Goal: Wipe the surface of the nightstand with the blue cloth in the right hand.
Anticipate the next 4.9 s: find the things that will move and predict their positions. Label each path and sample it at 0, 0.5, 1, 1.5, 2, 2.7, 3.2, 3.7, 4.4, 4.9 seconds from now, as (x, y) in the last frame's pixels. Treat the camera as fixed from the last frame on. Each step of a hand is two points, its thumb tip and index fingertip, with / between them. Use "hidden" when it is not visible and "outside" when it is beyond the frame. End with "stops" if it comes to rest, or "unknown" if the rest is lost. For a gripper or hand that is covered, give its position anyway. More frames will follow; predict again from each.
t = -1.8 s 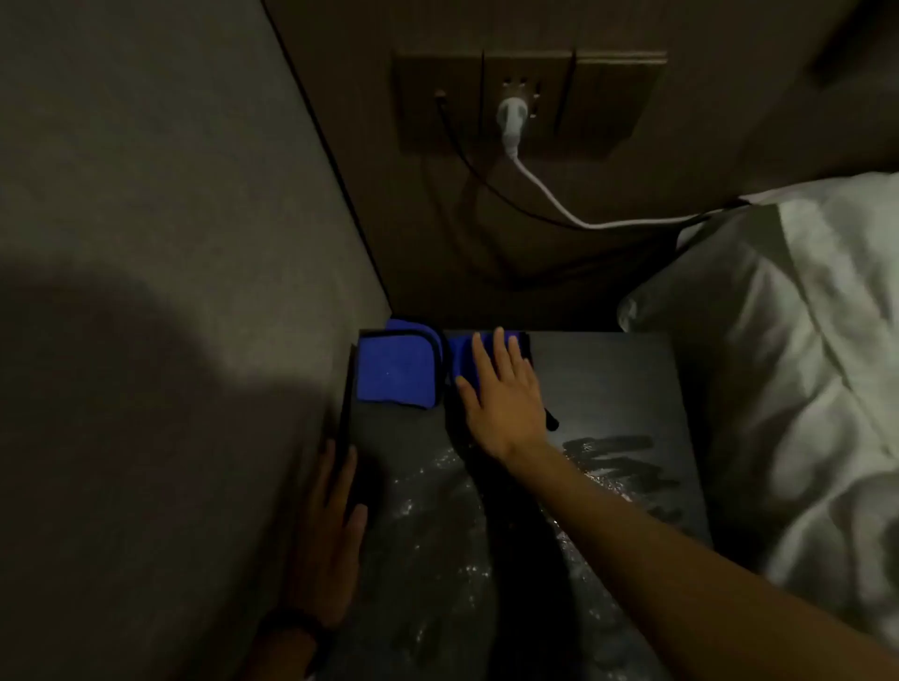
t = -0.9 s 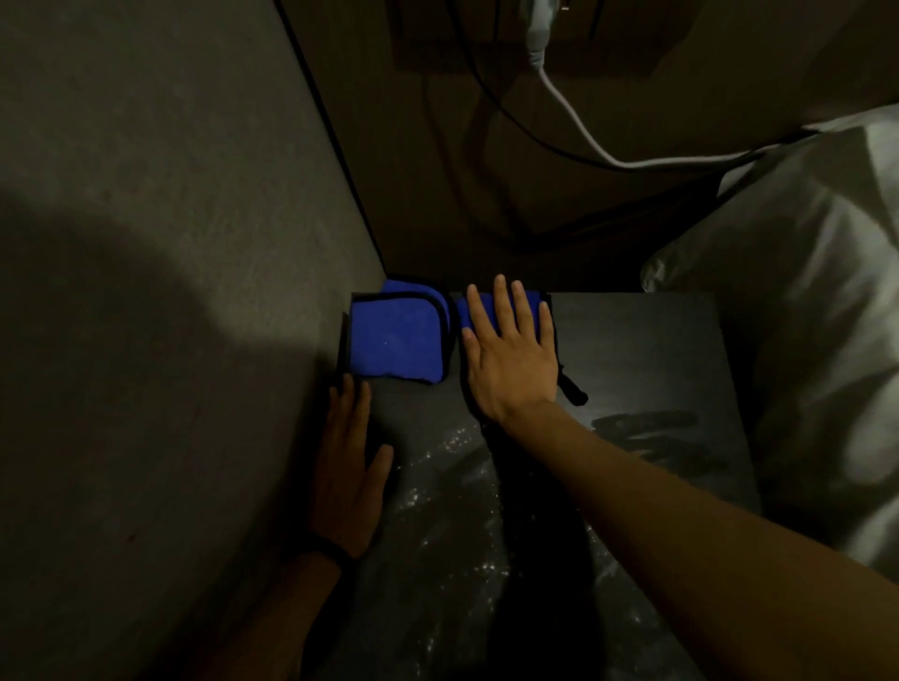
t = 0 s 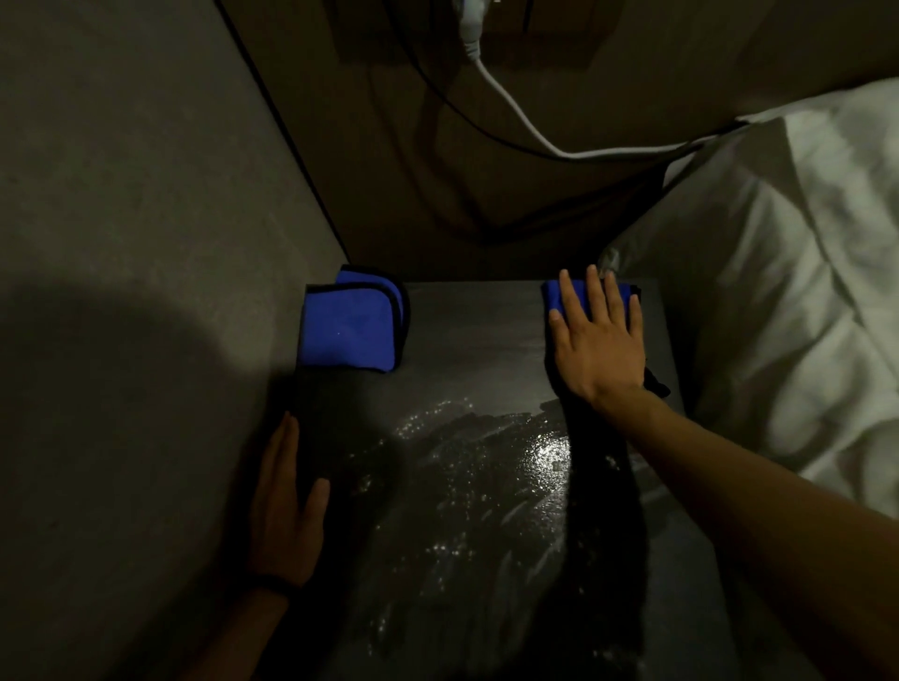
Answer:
dark blue cloth with black trim: (594, 324) (620, 332) (628, 367) (574, 398) (489, 418) (407, 439) (370, 428) (342, 441) (394, 475) (444, 482)
left hand: (321, 472)/(294, 416) (319, 458)/(281, 420) (284, 462)/(290, 460) (297, 454)/(281, 437) (295, 455)/(280, 437) (297, 453)/(288, 433) (288, 455)/(284, 431) (277, 464)/(303, 476) (290, 459)/(287, 458) (286, 470)/(296, 492)
right hand: (556, 311)/(570, 271) (584, 321)/(603, 281) (589, 357)/(615, 316) (531, 382)/(560, 340) (447, 404)/(475, 356) (370, 436)/(406, 385) (332, 441)/(351, 385) (300, 431)/(337, 374) (367, 506)/(337, 451) (405, 466)/(425, 403)

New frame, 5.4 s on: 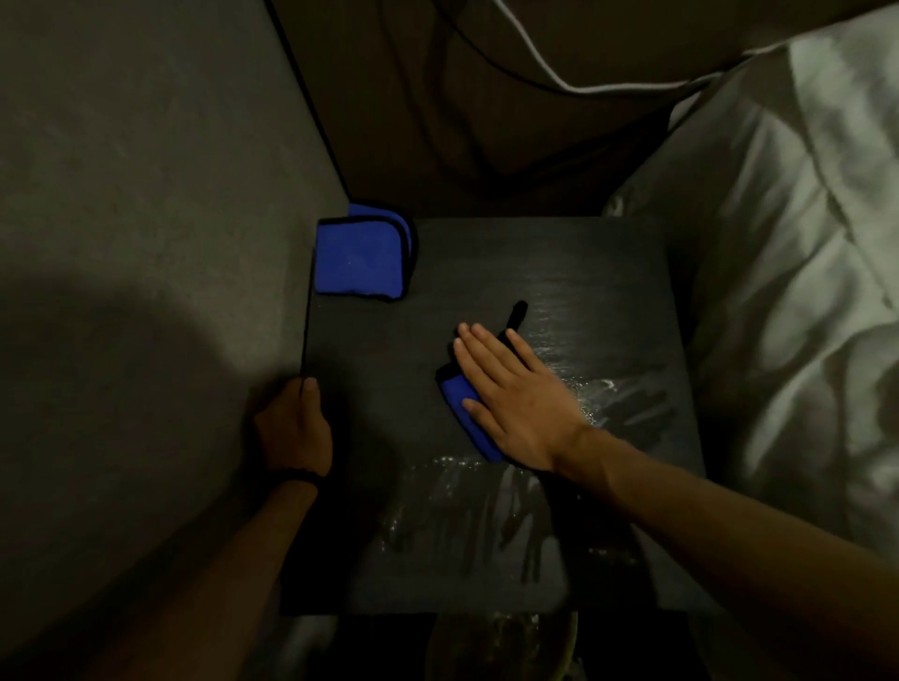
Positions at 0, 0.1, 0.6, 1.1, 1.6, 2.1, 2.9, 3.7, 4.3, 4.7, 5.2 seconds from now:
dark blue cloth with black trim: (497, 399) (511, 395) (615, 381) (648, 387) (652, 395) (653, 408) (651, 427) (479, 467) (450, 470) (380, 475) (378, 473)
left hand: (303, 383)/(311, 403) (303, 383)/(310, 403) (300, 386)/(307, 406) (297, 389)/(297, 396) (307, 384)/(305, 392) (301, 383)/(296, 394) (298, 384)/(301, 395) (303, 380)/(325, 394) (293, 376)/(306, 381) (285, 373)/(302, 381) (304, 332)/(289, 332)
right hand: (465, 395)/(461, 338) (480, 392)/(476, 336) (586, 368)/(592, 316) (631, 365)/(668, 330) (629, 354)/(630, 303) (625, 387)/(620, 339) (631, 417)/(625, 365) (465, 448)/(496, 398) (413, 458)/(457, 413) (345, 498)/(346, 423) (338, 463)/(389, 425)

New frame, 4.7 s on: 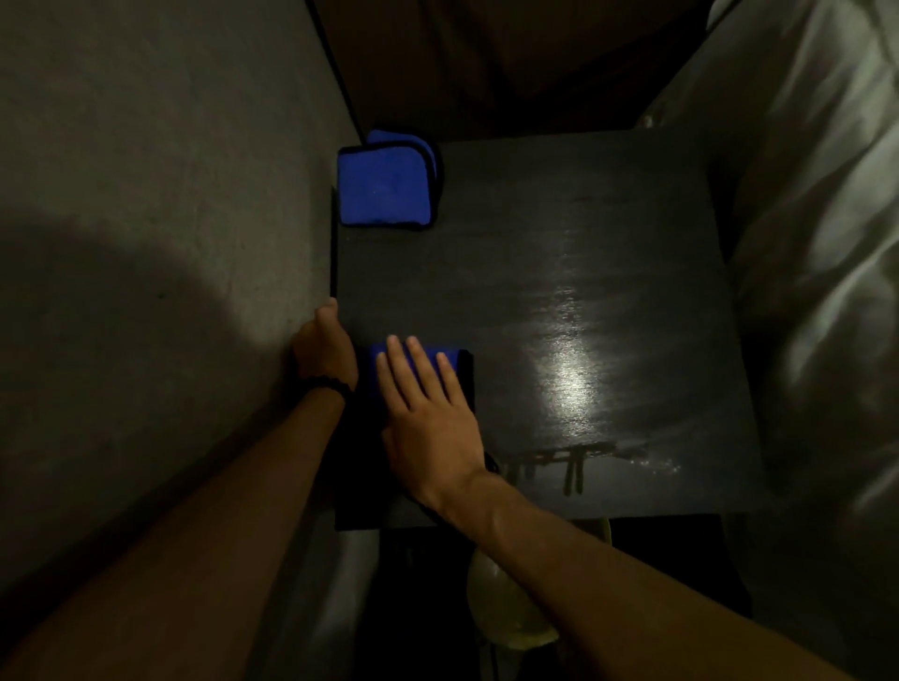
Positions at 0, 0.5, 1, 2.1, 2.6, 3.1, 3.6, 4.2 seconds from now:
dark blue cloth with black trim: (421, 400) (420, 398) (396, 430) (386, 457) (412, 471) (463, 478) (526, 478) (609, 473)
left hand: (320, 306)/(336, 316) (338, 259)/(321, 266) (343, 258)/(328, 271) (377, 272)/(320, 265) (405, 287)/(357, 256) (417, 304)/(379, 270) (412, 314)/(379, 281) (412, 312)/(379, 282)
right hand: (389, 422)/(384, 351) (381, 388)/(426, 352) (360, 462)/(351, 408) (345, 483)/(345, 426) (377, 487)/(371, 424) (424, 490)/(419, 420) (485, 487)/(480, 417) (572, 481)/(568, 412)

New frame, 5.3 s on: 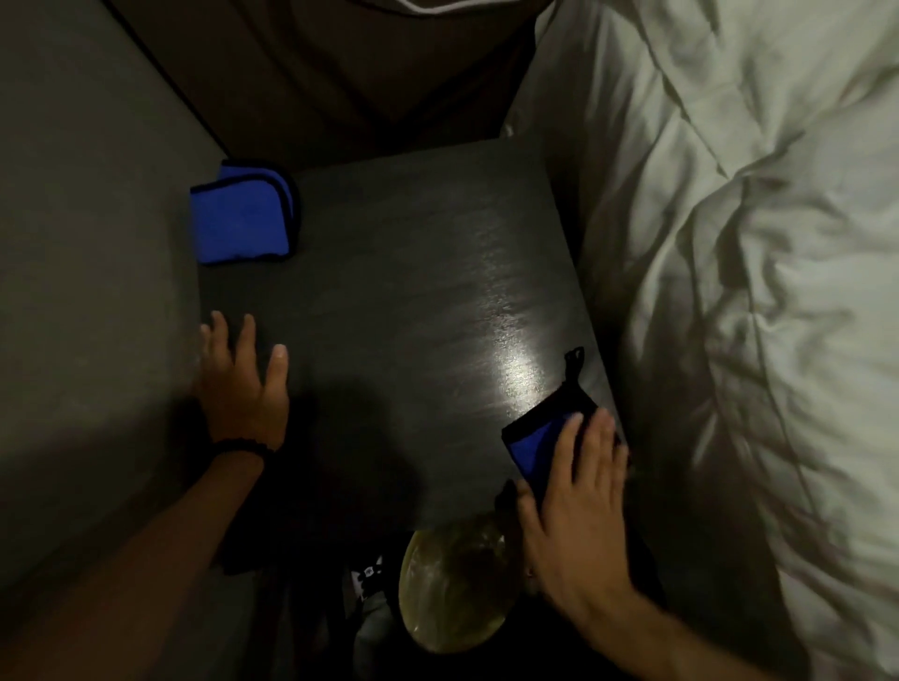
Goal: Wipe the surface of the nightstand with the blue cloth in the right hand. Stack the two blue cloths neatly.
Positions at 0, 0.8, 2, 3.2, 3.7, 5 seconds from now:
dark blue cloth with black trim: (565, 448) (576, 434) (526, 182) (335, 173) (244, 187) (206, 192)
folded blue cloth with black trim: (243, 216) (243, 216) (243, 216) (224, 145) (183, 112) (341, 203)
left hand: (277, 345)/(245, 319) (275, 344)/(248, 319) (268, 345)/(248, 314) (202, 159)/(199, 136) (162, 122)/(161, 105) (315, 189)/(306, 183)
right hand: (522, 482)/(577, 417) (552, 387)/(627, 402) (486, 178)/(530, 142) (327, 213)/(326, 169) (240, 246)/(219, 199) (347, 185)/(353, 130)

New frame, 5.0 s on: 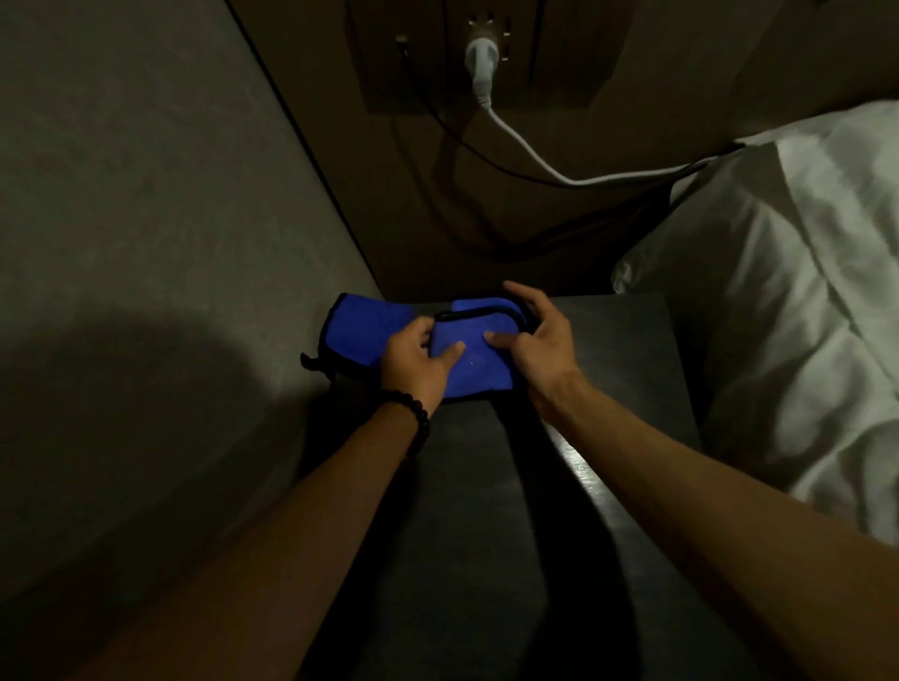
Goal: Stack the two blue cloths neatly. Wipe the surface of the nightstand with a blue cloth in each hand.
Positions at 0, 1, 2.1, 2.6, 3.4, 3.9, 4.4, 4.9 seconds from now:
folded blue cloth with black trim: (478, 350) (454, 325) (466, 329) (493, 330) (547, 328) (577, 328) (610, 331) (643, 340)
left hand: (461, 340)/(452, 333) (404, 333)/(385, 299) (400, 350)/(380, 317) (393, 370)/(374, 343) (394, 371)/(374, 346) stops
right hand: (487, 335)/(501, 287) (413, 330)/(422, 291) (429, 324)/(434, 285) (456, 323)/(461, 282) (509, 317)/(515, 278) (540, 314)/(547, 275) (572, 315)/(581, 277) (607, 325)/(616, 288)

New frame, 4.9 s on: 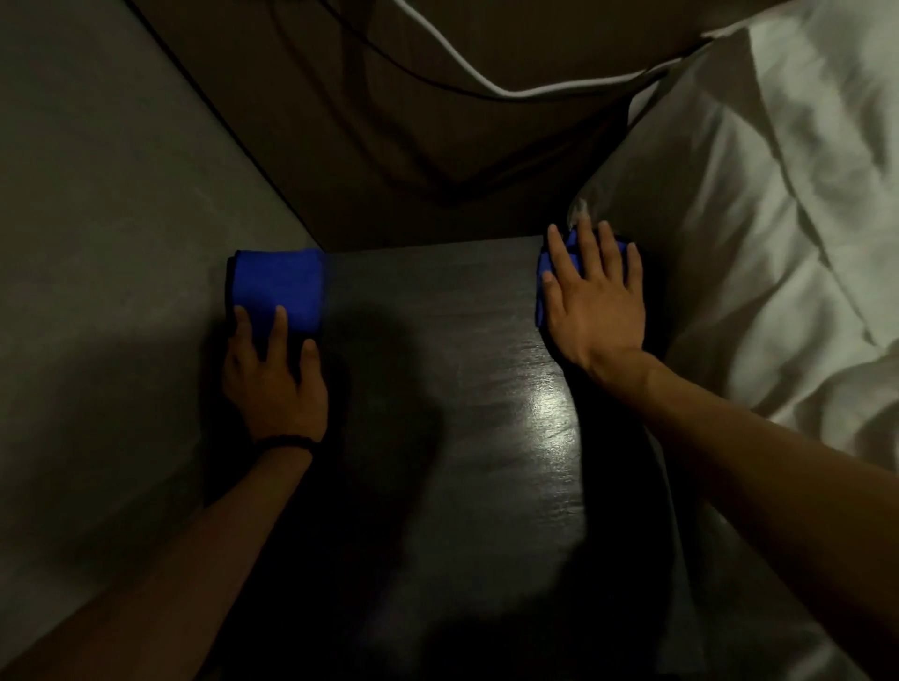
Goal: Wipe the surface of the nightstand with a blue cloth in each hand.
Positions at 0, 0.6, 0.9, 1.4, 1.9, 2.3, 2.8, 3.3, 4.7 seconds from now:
folded blue cloth with black trim: (590, 286) (558, 333) (508, 336) (398, 354) (395, 364) (360, 378) (320, 401) (301, 399) (423, 399)
left hand: (309, 340)/(280, 312) (307, 341)/(281, 310) (303, 341)/(280, 311) (281, 329)/(258, 302) (259, 329)/(222, 316) (259, 327)/(231, 320) (243, 319)/(234, 319) (239, 322)/(227, 319) (269, 376)/(241, 333)
right hand: (551, 272)/(562, 227) (512, 313)/(534, 266) (460, 318)/(477, 269) (346, 363)/(346, 307) (366, 360)/(387, 304) (328, 376)/(351, 319) (281, 420)/(292, 348) (247, 466)/(244, 399) (384, 408)/(364, 349)

